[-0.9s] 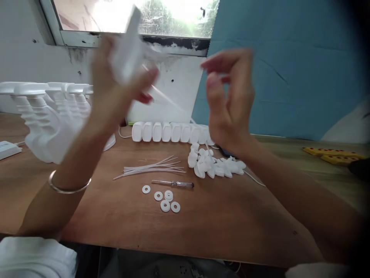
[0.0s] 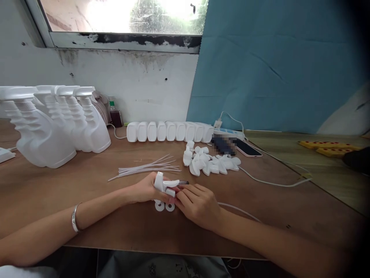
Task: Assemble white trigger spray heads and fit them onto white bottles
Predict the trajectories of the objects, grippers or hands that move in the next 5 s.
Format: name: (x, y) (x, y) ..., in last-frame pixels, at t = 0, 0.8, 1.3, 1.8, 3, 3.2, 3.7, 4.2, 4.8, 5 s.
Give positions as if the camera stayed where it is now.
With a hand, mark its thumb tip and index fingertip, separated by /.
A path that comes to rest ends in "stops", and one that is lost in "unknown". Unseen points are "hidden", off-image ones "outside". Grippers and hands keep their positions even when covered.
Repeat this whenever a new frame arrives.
white trigger spray head: (164, 185) (164, 199) (149, 188) (187, 248) (158, 162) (157, 163) (157, 162) (160, 165) (162, 167) (163, 169)
thin white dip tube: (231, 206) (220, 203) (161, 161) (120, 175) hidden hidden hidden hidden hidden hidden
clear-handled screwdriver: (183, 183) (183, 183) (183, 183) (183, 183) (171, 173) (180, 175) (180, 180) (178, 187) (184, 191) (185, 197)
left hand: (175, 204)/(178, 193) (163, 220)/(169, 209) (145, 211)/(158, 193) (204, 260)/(203, 241) (160, 152)/(164, 158) (160, 152)/(164, 158) (160, 153)/(163, 159) (165, 155)/(164, 163) (166, 156)/(169, 166) (170, 159)/(168, 168)
right hand: (174, 197)/(180, 199) (176, 215)/(181, 218) (157, 177)/(167, 174) (117, 175)/(125, 168) (181, 176)/(179, 174) (186, 179)/(186, 174) (183, 183)/(181, 181) (179, 191)/(173, 189) (184, 190)/(179, 191) (180, 192)/(178, 193)

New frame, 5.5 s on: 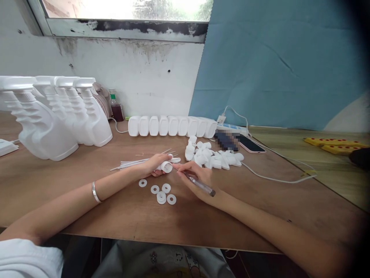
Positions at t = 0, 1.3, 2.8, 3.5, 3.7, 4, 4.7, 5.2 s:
clear-handled screwdriver: (195, 181) (196, 171) (197, 168) (197, 168) (197, 168) (200, 173) (200, 168) (199, 173)
white ring gasket: hidden hidden hidden hidden hidden hidden (169, 173) (177, 187)
left hand: (174, 155)/(170, 166) (169, 153)/(169, 163) (169, 154)/(169, 163) (168, 153)/(168, 163) (169, 153)/(167, 165) (170, 156)/(167, 168) (170, 155)/(169, 161) (168, 153)/(168, 159)
right hand: (181, 174)/(181, 172) (181, 164)/(183, 165) (183, 163)/(185, 166) (185, 162)/(187, 166) (185, 162)/(186, 165) (182, 166)/(184, 169) (192, 162)/(187, 161) (190, 165)/(183, 166)

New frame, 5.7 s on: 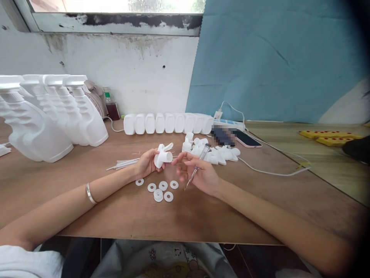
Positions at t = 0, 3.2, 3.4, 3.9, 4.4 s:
white trigger spray head: (163, 156) (213, 156) stops
clear-handled screwdriver: (196, 168) (176, 179) (185, 171) (185, 171) (196, 176)
left hand: (161, 152)/(167, 155) (132, 185)/(137, 178) (104, 126)/(103, 123) (98, 134)/(82, 133) (107, 141)/(94, 144)
right hand: (185, 164)/(179, 161) (185, 183)/(180, 186) (191, 175)/(186, 171) (189, 178)/(184, 169) (189, 190)/(181, 184)

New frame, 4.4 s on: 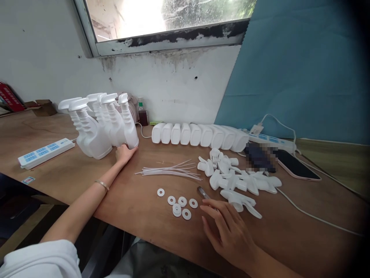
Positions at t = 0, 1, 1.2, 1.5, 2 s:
white plastic bottle: (130, 129) (161, 123) (194, 144) (199, 148) (188, 153)
white trigger spray head: (123, 99) (172, 75) (260, 130) (273, 130) (247, 136)
left hand: (137, 147)/(127, 148) (158, 146)/(149, 143) (169, 158)/(163, 143) (171, 161)/(167, 148) (160, 147)/(171, 157)
right hand: (209, 217)/(202, 209) (189, 157)/(202, 133) (211, 129)/(212, 123) (237, 120)/(236, 125) (219, 128)/(218, 137)

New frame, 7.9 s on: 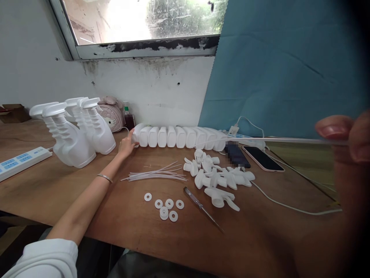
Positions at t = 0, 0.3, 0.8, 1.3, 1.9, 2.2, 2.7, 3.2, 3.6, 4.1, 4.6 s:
white trigger spray head: hidden hidden hidden hidden (158, 163) (155, 166) (125, 147) (119, 146) (136, 148) (133, 154) (130, 153)
thin white dip tube: hidden hidden hidden (237, 149) (173, 166) (168, 169) (152, 174) (129, 180) hidden hidden hidden
left hand: (138, 142)/(133, 129) (138, 140)/(132, 128) (134, 135)/(128, 130) (142, 148)/(140, 141) (163, 166)/(166, 161) (164, 168)/(164, 168) (124, 140)/(132, 145) (116, 139)/(120, 146) (135, 141)/(140, 145) (135, 149)/(139, 150) (133, 147)/(136, 148)

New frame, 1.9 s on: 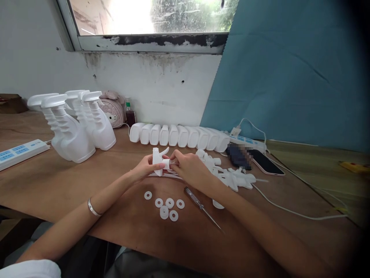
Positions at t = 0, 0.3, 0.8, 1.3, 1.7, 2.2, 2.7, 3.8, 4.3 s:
white trigger spray head: (160, 161) (156, 164) (126, 144) (120, 142) (137, 145) (135, 151) stops
thin white dip tube: (175, 164) (169, 168) (154, 172) (129, 177) hidden hidden hidden hidden hidden
bunch of thin white dip tubes: (162, 175) (162, 175) (162, 175) (162, 175) (153, 173) (151, 172) (151, 172) (147, 173) (138, 174)
left hand: (165, 165)/(167, 159) (165, 167)/(165, 167) (126, 136)/(133, 142) (118, 134)/(121, 142) (137, 138)/(141, 142) (137, 146)/(140, 147) stops
right hand: (173, 163)/(174, 163) (170, 167)/(168, 170) (159, 173)/(166, 175) (125, 174)/(132, 167) (171, 174)/(170, 167) (168, 166)/(175, 160) (180, 161)/(176, 160) (170, 164)/(168, 160) (140, 180)/(137, 170)

